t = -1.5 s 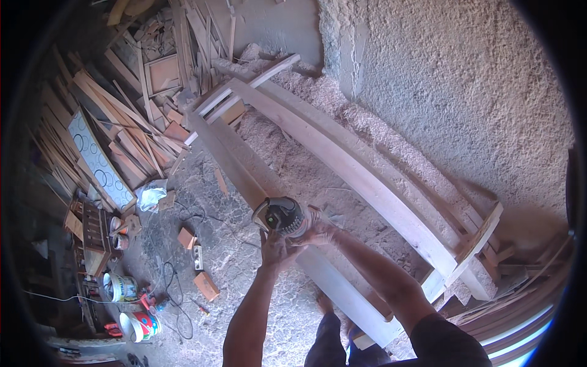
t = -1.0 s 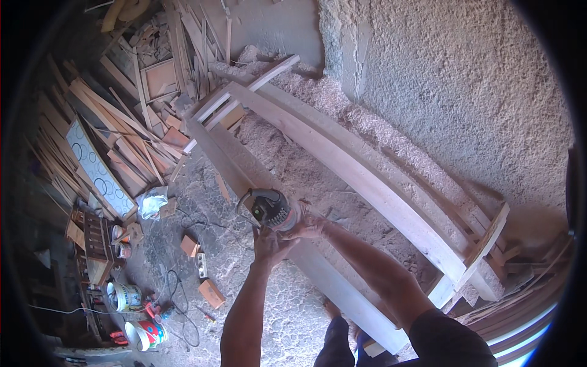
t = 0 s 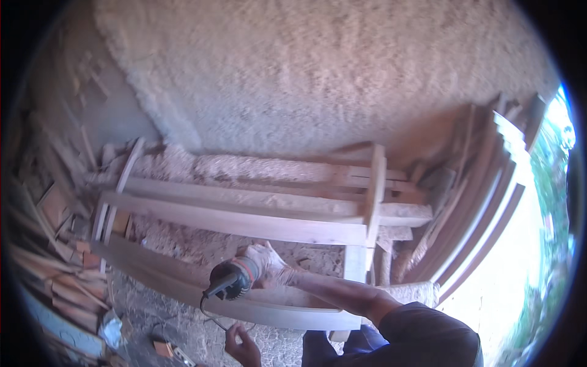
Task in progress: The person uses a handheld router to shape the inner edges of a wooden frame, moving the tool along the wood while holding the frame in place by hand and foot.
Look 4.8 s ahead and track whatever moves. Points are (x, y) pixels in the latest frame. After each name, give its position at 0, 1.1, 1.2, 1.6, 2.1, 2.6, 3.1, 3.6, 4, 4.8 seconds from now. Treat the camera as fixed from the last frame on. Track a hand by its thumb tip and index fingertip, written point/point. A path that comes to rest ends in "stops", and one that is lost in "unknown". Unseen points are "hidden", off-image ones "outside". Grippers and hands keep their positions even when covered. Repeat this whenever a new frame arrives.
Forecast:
handheld electric router: (233, 277) (465, 293) (460, 292) (453, 306) (457, 323) (449, 351) (449, 323) (454, 322) (466, 359) outside
long rectangular wooden frame: (229, 223) (229, 223) (229, 223) (234, 222) (238, 224) (241, 226) (218, 224) (211, 216) (227, 224) (227, 272)
notched wooden support batten: (372, 216) (340, 201) (324, 198) (321, 218) stops
left hand: (240, 327)/(232, 322) (344, 220)/(327, 197) (334, 218)/(313, 196) (332, 225)/(315, 204) (331, 286)/(322, 284) (327, 251)/(325, 250) (295, 250)/(293, 248) (178, 286)/(180, 284) (133, 260)/(147, 246) (192, 162)/(198, 167)
right hand: (252, 286)/(238, 259) (441, 288)/(457, 276) (438, 289)/(455, 277) (433, 296)/(451, 285) (432, 308)/(451, 298) (427, 327)/(448, 319) (422, 310)/(444, 299) (422, 291)/(444, 277) (442, 333)/(463, 320) outside

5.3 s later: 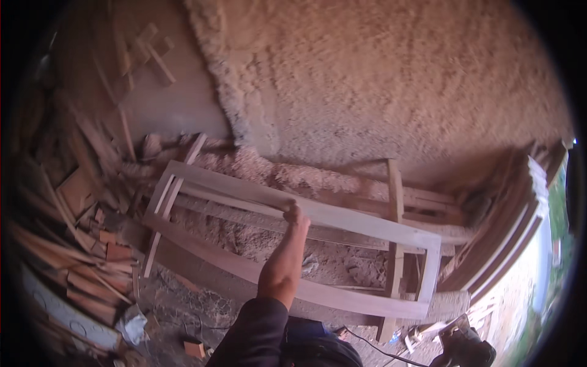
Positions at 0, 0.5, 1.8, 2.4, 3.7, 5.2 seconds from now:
handheld electric router: (466, 349) (459, 299) (189, 195) (176, 190) (178, 200) (167, 237)
long rectangular wooden frame: (266, 277) (246, 274) (167, 259) (177, 253) (190, 259) (190, 259)
left hand: (297, 200)/(291, 204) (206, 255)/(201, 260) (160, 218)/(157, 205) (178, 210)/(179, 193) (174, 208)/(178, 194) (182, 252)/(162, 242)
right hand: (466, 326)/(482, 322) (439, 270)/(457, 256) (175, 209)/(187, 195) (164, 203)/(176, 189) (166, 207)/(178, 195) (170, 250)/(161, 231)

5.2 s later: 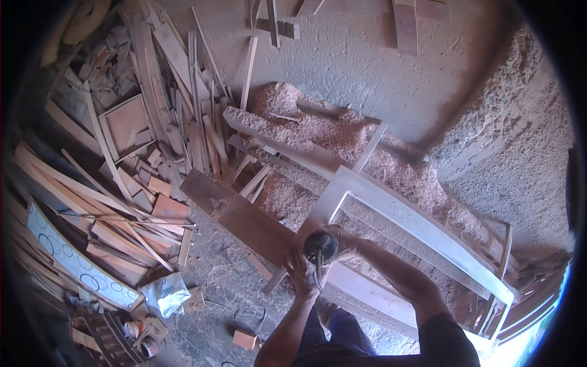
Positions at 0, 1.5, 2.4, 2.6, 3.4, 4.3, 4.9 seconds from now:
handheld electric router: (321, 248) (326, 228) (349, 194) (353, 189) (359, 189) (307, 240) (334, 254)
left hand: (325, 265)/(300, 247) (310, 233)/(325, 211) (335, 187)/(341, 187) (340, 203)/(343, 181) (339, 197)/(345, 182) (312, 260)/(294, 236) (346, 272)/(320, 254)
right hand: (324, 267)/(309, 236) (309, 243)/(322, 218) (361, 191)/(346, 182) (338, 197)/(344, 180) (358, 193)/(348, 182) (308, 262)/(298, 227) (340, 277)/(325, 248)

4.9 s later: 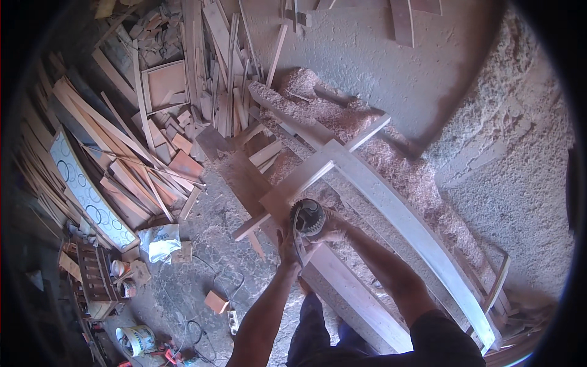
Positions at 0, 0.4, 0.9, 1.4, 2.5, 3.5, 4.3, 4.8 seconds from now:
handheld electric router: (308, 218) (336, 254) (370, 290) (356, 279) (341, 253) (305, 210) (287, 185) (277, 179)
left hand: (319, 245)/(298, 218) (342, 275)/(324, 250) (367, 303)/(352, 285) (355, 293)/(338, 273) (307, 253)/(300, 246) (311, 261)/(307, 252) (313, 262)/(308, 251) (308, 260)/(306, 252)
right hand: (308, 243)/(302, 210) (337, 279)/(333, 240) (364, 308)/(362, 281) (351, 298)/(348, 271) (339, 269)/(331, 251) (308, 236)/(299, 215) (285, 216)/(283, 189) (276, 206)/(279, 181)

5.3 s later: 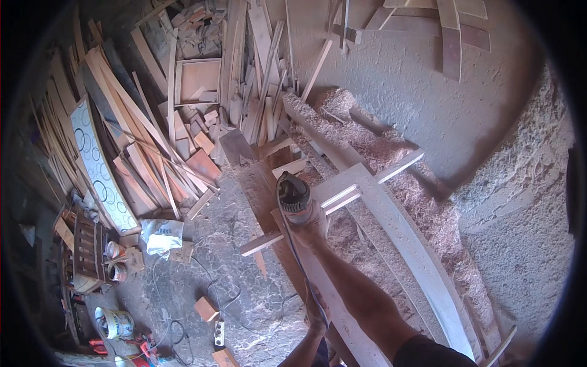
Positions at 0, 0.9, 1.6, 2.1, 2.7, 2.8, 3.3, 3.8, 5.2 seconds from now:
handheld electric router: (295, 198) (342, 281) (358, 323) (381, 360) outside outside outside outside (387, 351)
left hand: (319, 291)/(311, 280) (323, 331)/(314, 320) (360, 340)/(358, 327) outside/(381, 359) outside outside outside outside outside
right hand: (284, 221)/(304, 200) (331, 304)/(336, 271) (355, 345)/(360, 313) outside/(380, 350) outside outside outside outside outside/(378, 343)

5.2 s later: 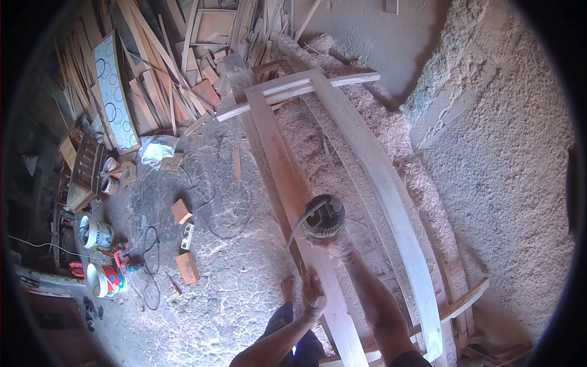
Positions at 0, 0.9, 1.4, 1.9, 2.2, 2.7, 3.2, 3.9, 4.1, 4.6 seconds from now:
handheld electric router: (323, 218) (304, 173) (294, 149) (311, 184) (332, 240) (325, 215) (315, 193) (353, 293) (354, 302) (362, 328)
left hand: (318, 277)/(303, 262) (320, 278)/(302, 262) (320, 281)/(304, 267) (318, 276)/(303, 263) (314, 272)/(307, 263) (315, 276)/(315, 268) (311, 276)/(306, 265) (310, 280)/(310, 271) (313, 284)/(316, 274) (329, 301)/(317, 283)
right hand: (311, 236)/(316, 211) (293, 204)/(299, 175) (283, 179)/(289, 157) (298, 210)/(301, 190) (316, 260)/(325, 230) (312, 242)/(317, 206) (300, 227)/(306, 194) (335, 314)/(346, 283) (337, 321)/(347, 292) (343, 344)/(356, 315)

